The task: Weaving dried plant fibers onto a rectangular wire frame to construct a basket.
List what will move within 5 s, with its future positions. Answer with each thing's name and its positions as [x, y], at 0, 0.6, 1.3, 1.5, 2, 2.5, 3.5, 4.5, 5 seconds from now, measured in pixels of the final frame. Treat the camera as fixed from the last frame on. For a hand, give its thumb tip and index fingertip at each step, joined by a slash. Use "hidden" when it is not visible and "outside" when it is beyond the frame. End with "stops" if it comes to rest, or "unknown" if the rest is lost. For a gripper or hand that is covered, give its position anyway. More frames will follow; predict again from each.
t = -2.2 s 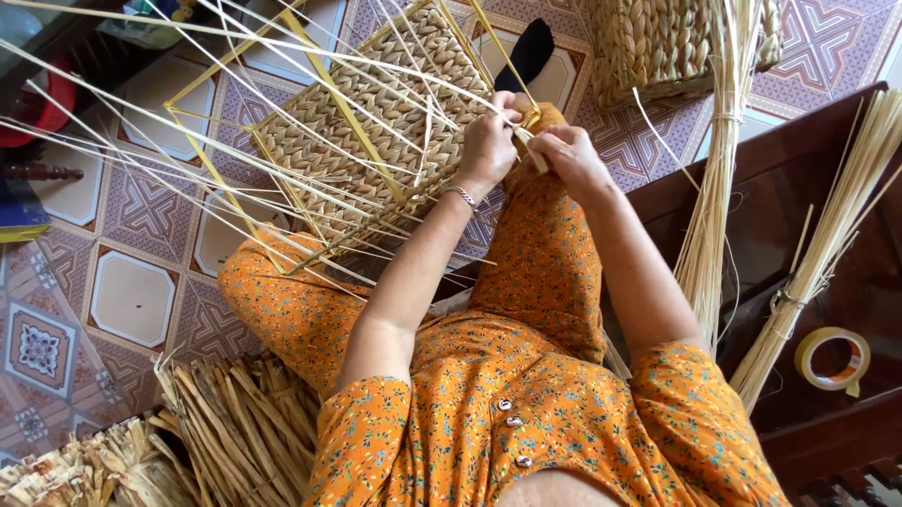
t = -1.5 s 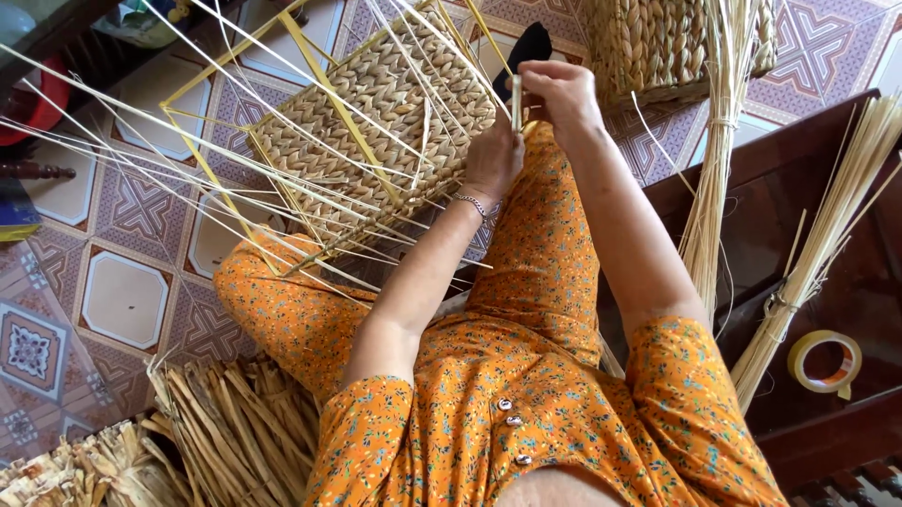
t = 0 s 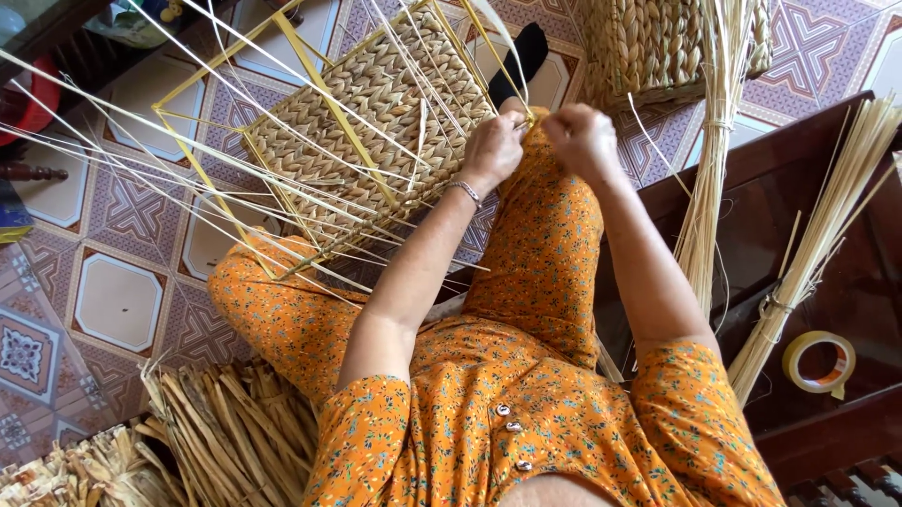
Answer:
wire basket frame with woven base: [358, 130] [363, 127] [360, 128] [365, 126] [376, 137] [384, 144] [371, 140] [339, 161] [341, 197]
left hand: [517, 130]/[522, 124] [524, 111]/[519, 108] [524, 124]/[524, 125] [528, 119]/[524, 109] [549, 133]/[547, 147] [543, 163]/[517, 118] [272, 254]/[260, 245] [322, 203]/[272, 182] [332, 235]/[262, 209]
right hand: [548, 120]/[549, 122] [543, 89]/[539, 94] [540, 138]/[538, 116] [535, 139]/[535, 111] [554, 143]/[553, 136] [565, 137]/[565, 127] [551, 135]/[555, 134] [404, 223]/[390, 207] [445, 196]/[436, 175]

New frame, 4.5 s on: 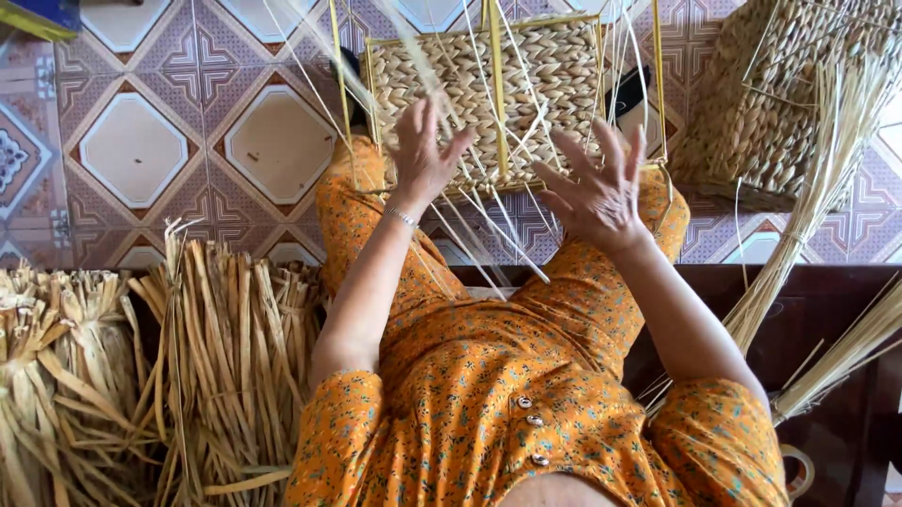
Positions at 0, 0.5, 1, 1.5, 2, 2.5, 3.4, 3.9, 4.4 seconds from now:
wire basket frame with woven base: [490, 101] [466, 136] [512, 109] stops
flat dried fiber strand: hidden hidden [235, 357] [259, 324] [413, 244] [515, 174] [471, 196] [404, 183] [366, 198]
left hand: [474, 130]/[438, 88] [479, 163]/[432, 107] [244, 312]/[251, 316] [290, 281]/[285, 282] [368, 176]/[353, 140] [398, 141]/[392, 138] [362, 163]/[359, 166] [282, 203]/[278, 208] [241, 225]/[242, 223]
right hand: [545, 183]/[543, 161] [577, 177]/[578, 154] [590, 182]/[585, 160] [508, 234]/[498, 230] [417, 247]/[405, 229] [467, 187]/[479, 185] [441, 206]/[446, 198] [412, 179]/[416, 172] [383, 212]/[370, 180]

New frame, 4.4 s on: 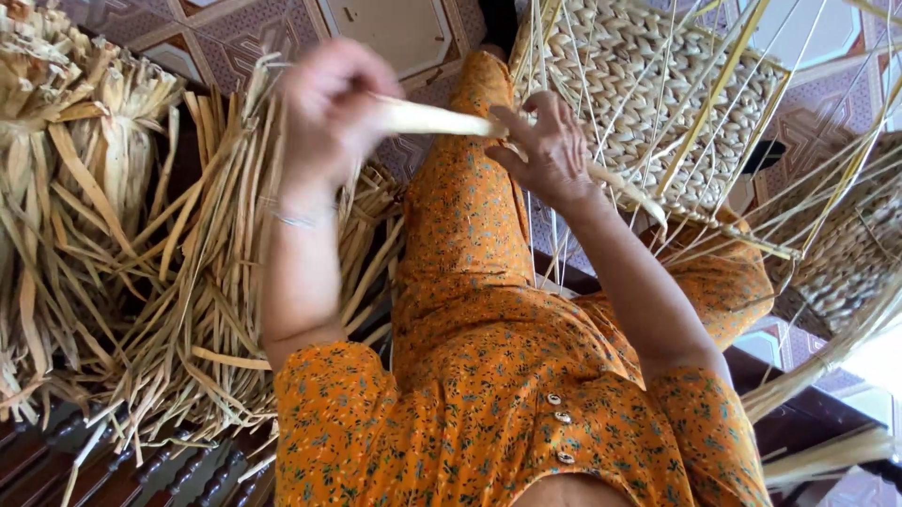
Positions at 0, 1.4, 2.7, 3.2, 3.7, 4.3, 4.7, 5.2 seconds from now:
flat dried fiber strand: [507, 131] [547, 116] [551, 109] [558, 115] [532, 105] [569, 171] [573, 170] [600, 146]
left hand: [386, 94]/[388, 91] [529, 135]/[527, 121] [525, 124]/[521, 112] [533, 146]/[536, 121] [524, 148]/[523, 138] [542, 110]/[534, 104] [537, 112]/[532, 112] [554, 182]/[571, 158]
right hand: [494, 150]/[503, 111] [556, 142]/[553, 137] [545, 131]/[555, 121] [557, 116]/[550, 97] [518, 129]/[540, 80] [556, 170]/[560, 180] [587, 192]/[573, 195] [627, 130]/[639, 143]

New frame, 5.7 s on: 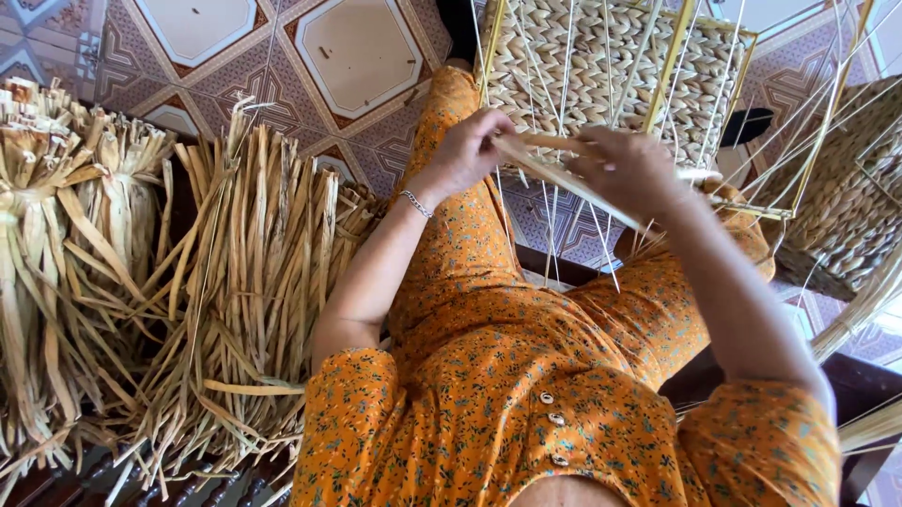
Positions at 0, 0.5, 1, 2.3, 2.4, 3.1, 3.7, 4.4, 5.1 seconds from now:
flat dried fiber strand: [557, 146] [544, 176] [541, 143] [537, 131] [539, 141] [537, 170] [546, 172] [505, 123] [555, 162]
left hand: [519, 143]/[513, 131] [521, 131]/[513, 129] [505, 144]/[510, 141] [498, 137]/[502, 132] [501, 156]/[513, 136] [506, 117]/[501, 100] [511, 160]/[526, 149] [506, 133]/[499, 120] [535, 140]/[529, 138]
right hand: [574, 160]/[580, 148] [538, 168]/[558, 172] [563, 108]/[575, 117] [518, 139]/[520, 133] [525, 137]/[537, 129] [562, 182]/[548, 193] [605, 182]/[569, 216] [532, 145]/[528, 133] [559, 158]/[567, 167]

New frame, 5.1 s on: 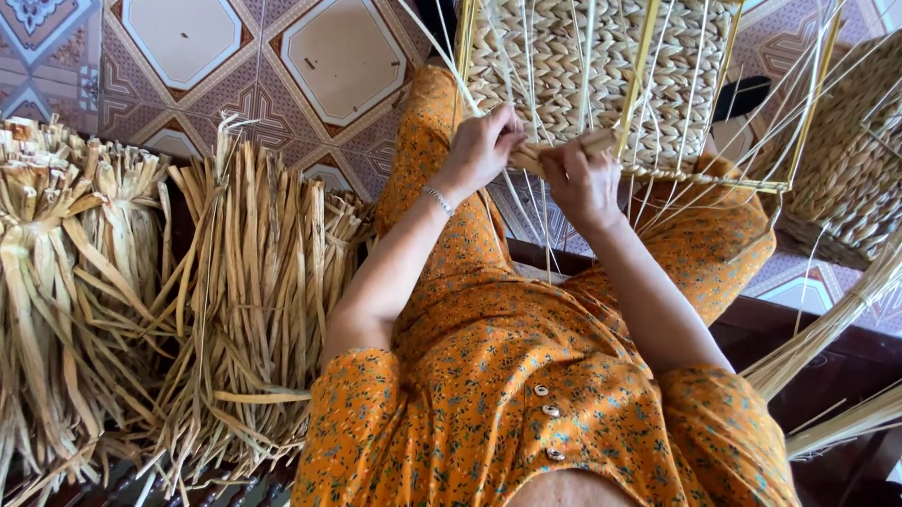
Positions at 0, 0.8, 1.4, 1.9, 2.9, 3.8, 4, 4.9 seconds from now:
flat dried fiber strand: [543, 155] [562, 154] [565, 148] [548, 159] [563, 173] [528, 138] [545, 134] [573, 182]
left hand: [521, 135]/[515, 133] [519, 146]/[527, 146] [548, 149]/[544, 136] [533, 127]/[533, 131] [544, 132]/[546, 102] [536, 151]/[528, 119] [541, 132]/[533, 117] [569, 139]/[565, 127]
right hand: [546, 151]/[555, 159] [591, 148]/[613, 156] [620, 159]/[640, 164] unknown

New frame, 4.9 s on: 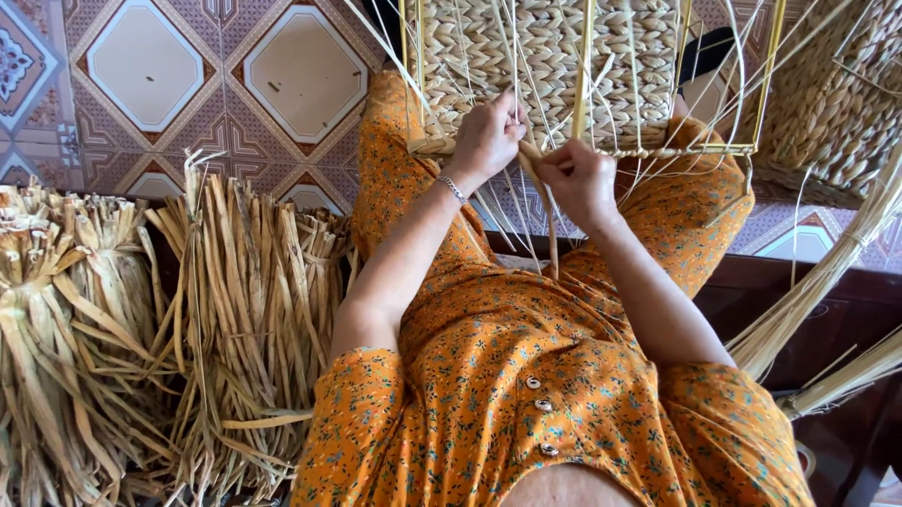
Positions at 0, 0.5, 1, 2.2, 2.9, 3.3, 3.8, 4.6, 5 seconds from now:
wire basket frame with woven base: [555, 70] [536, 82] [516, 94] [556, 76] [564, 74] [561, 71] [559, 62] [546, 68] [560, 64]
flat dried fiber strand: [536, 166] [528, 153] [521, 164] [530, 147] [527, 145] [530, 148] [513, 145] [524, 148] [529, 144]
flat dried fiber strand: hidden hidden [263, 308] [729, 200] [679, 182] [696, 176] [685, 65] [638, 124] [630, 135]
left hand: [526, 123]/[520, 112] [504, 144]/[493, 136] [282, 257]/[279, 262] [515, 123]/[512, 117] [517, 110]/[502, 77] [522, 110]/[522, 115] [535, 146]/[537, 138] [544, 139]/[540, 124] [547, 125]/[538, 119]
right hand: [543, 157]/[553, 160] [559, 152]/[565, 153] [554, 165]/[562, 164] [832, 147]/[831, 150] [549, 154]/[564, 150] [559, 163]/[572, 165] [550, 112]/[560, 100] [692, 88]/[723, 64] unknown

